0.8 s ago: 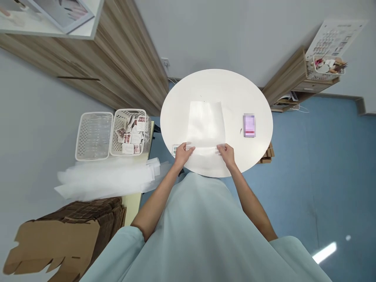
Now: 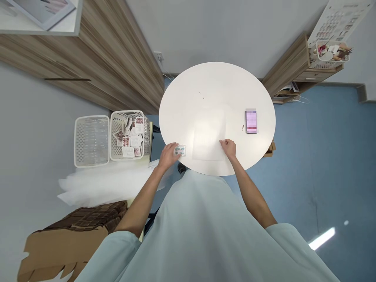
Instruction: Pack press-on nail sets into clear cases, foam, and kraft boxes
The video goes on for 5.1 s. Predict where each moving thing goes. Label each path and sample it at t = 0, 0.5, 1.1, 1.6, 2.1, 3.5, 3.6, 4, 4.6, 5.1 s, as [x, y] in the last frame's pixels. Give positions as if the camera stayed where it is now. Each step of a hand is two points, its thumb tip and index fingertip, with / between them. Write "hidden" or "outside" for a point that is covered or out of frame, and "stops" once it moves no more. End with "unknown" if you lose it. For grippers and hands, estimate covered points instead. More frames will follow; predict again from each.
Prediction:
small clear case of press-on nails: [180, 150] [186, 148] [202, 149] [199, 152] hidden hidden hidden hidden hidden hidden
white foam wrapping sheet: [209, 135] [209, 133] [210, 134] [205, 134] [201, 135] [203, 140] [202, 140] [201, 139] [200, 133] [200, 134]
left hand: [179, 153]/[179, 144] [183, 155]/[185, 143] [197, 154]/[202, 145] [199, 154]/[202, 145] [195, 149]/[195, 150] [198, 162]/[206, 154] [199, 162]/[206, 155] [200, 159]/[203, 153] [197, 146]/[193, 142] [198, 146]/[203, 140]
right hand: [221, 140]/[224, 145] [223, 149]/[226, 150] [224, 155]/[223, 157] [201, 153]/[200, 155] [195, 156]/[195, 158] [209, 154]/[210, 155] [213, 155]/[211, 153] [210, 158]/[206, 152] [207, 144]/[208, 144] [204, 149]/[201, 141]

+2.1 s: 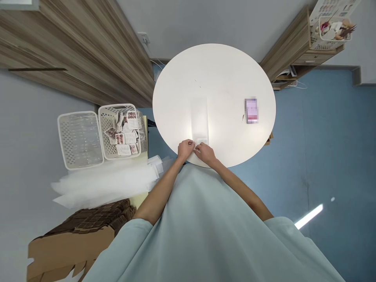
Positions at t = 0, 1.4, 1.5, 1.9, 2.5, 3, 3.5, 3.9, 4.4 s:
left hand: [194, 143]/[195, 144] [199, 156]/[206, 147] [199, 156]/[207, 148] [201, 153]/[204, 146] [196, 139]/[192, 135] [197, 140]/[203, 132] [201, 153]/[199, 144] [196, 142]/[194, 143] [196, 139]/[200, 130]
right hand: [195, 150]/[196, 151] [209, 146]/[211, 148] [213, 148]/[211, 146] [211, 151]/[206, 145] [206, 136]/[208, 136] [204, 142]/[201, 133] [203, 152]/[203, 145] [203, 139]/[203, 140] [203, 138]/[199, 133]

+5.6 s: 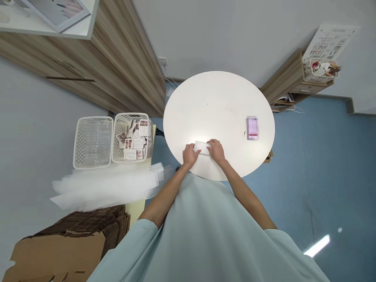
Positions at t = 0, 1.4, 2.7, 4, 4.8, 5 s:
white foam wrapping sheet: [202, 148] [186, 152] stops
brown kraft mailer box: [56, 259] [56, 259] outside outside [218, 148] [219, 147]
left hand: [200, 150]/[195, 146] [161, 194]/[160, 191] [87, 264]/[99, 253] outside [214, 166]/[222, 164] [214, 166]/[220, 164]
right hand: [209, 146]/[206, 143] [192, 171]/[189, 169] [104, 264]/[99, 260] outside [236, 155]/[235, 156] [235, 157]/[235, 159]

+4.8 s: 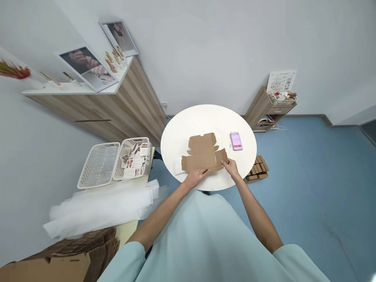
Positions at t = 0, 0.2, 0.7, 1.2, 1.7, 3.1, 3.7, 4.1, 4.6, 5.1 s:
left hand: [202, 173]/[210, 172] [204, 175]/[211, 174] [196, 177]/[201, 172] [194, 176]/[200, 173] [197, 172]/[197, 162] [200, 166]/[197, 165] [195, 167]/[196, 167] [195, 168]/[196, 167] [196, 168]/[197, 167] [199, 167]/[199, 168]
right hand: [221, 161]/[221, 163] [222, 165]/[224, 168] [215, 156]/[216, 151] [213, 163]/[215, 154] [212, 174]/[216, 155] [209, 173]/[213, 155] [210, 172]/[213, 156] [225, 166]/[226, 167] [216, 167]/[217, 168] [219, 164]/[218, 167]

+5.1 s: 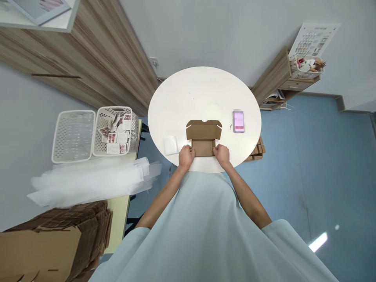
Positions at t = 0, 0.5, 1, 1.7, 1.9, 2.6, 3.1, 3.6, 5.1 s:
white foam wrapping sheet: [171, 145] [171, 145] [171, 144] [192, 150] [200, 148] [204, 148] [203, 147] [203, 147] hidden
left hand: [193, 149]/[193, 150] [190, 148]/[189, 149] [174, 149]/[165, 151] [187, 149]/[186, 144] [196, 146]/[190, 141] [199, 151]/[201, 149] [199, 151]/[202, 149] [187, 137]/[180, 129] [191, 154]/[192, 146]
right hand: [215, 148]/[214, 151] [215, 148]/[216, 152] [216, 149]/[217, 154] [199, 151]/[201, 136] [205, 149]/[207, 139] [209, 152]/[207, 153] [209, 151]/[207, 152] [216, 133]/[219, 126] [217, 153]/[215, 145]

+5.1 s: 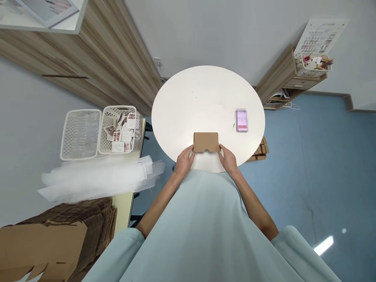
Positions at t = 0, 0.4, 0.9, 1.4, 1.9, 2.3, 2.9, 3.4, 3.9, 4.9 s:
brown kraft mailer box: [206, 143] [205, 145] [205, 147] [204, 145] [202, 154] [202, 154] [203, 155] [205, 153] [211, 155] [268, 193]
left hand: [194, 153]/[195, 145] [193, 156]/[197, 150] [194, 156]/[193, 149] [194, 155]/[193, 147] [191, 148]/[191, 150] [191, 152]/[189, 152] [192, 154]/[190, 155] [193, 155]/[192, 153] [200, 162]/[197, 158] [249, 195]/[243, 187]
right hand: [220, 152]/[218, 144] [219, 156]/[215, 152] [218, 156]/[216, 152] [215, 154]/[215, 148] [216, 149]/[217, 156] [216, 154]/[216, 157] [215, 153]/[215, 154] [217, 153]/[215, 152] [222, 161]/[221, 159] [275, 196]/[270, 191]

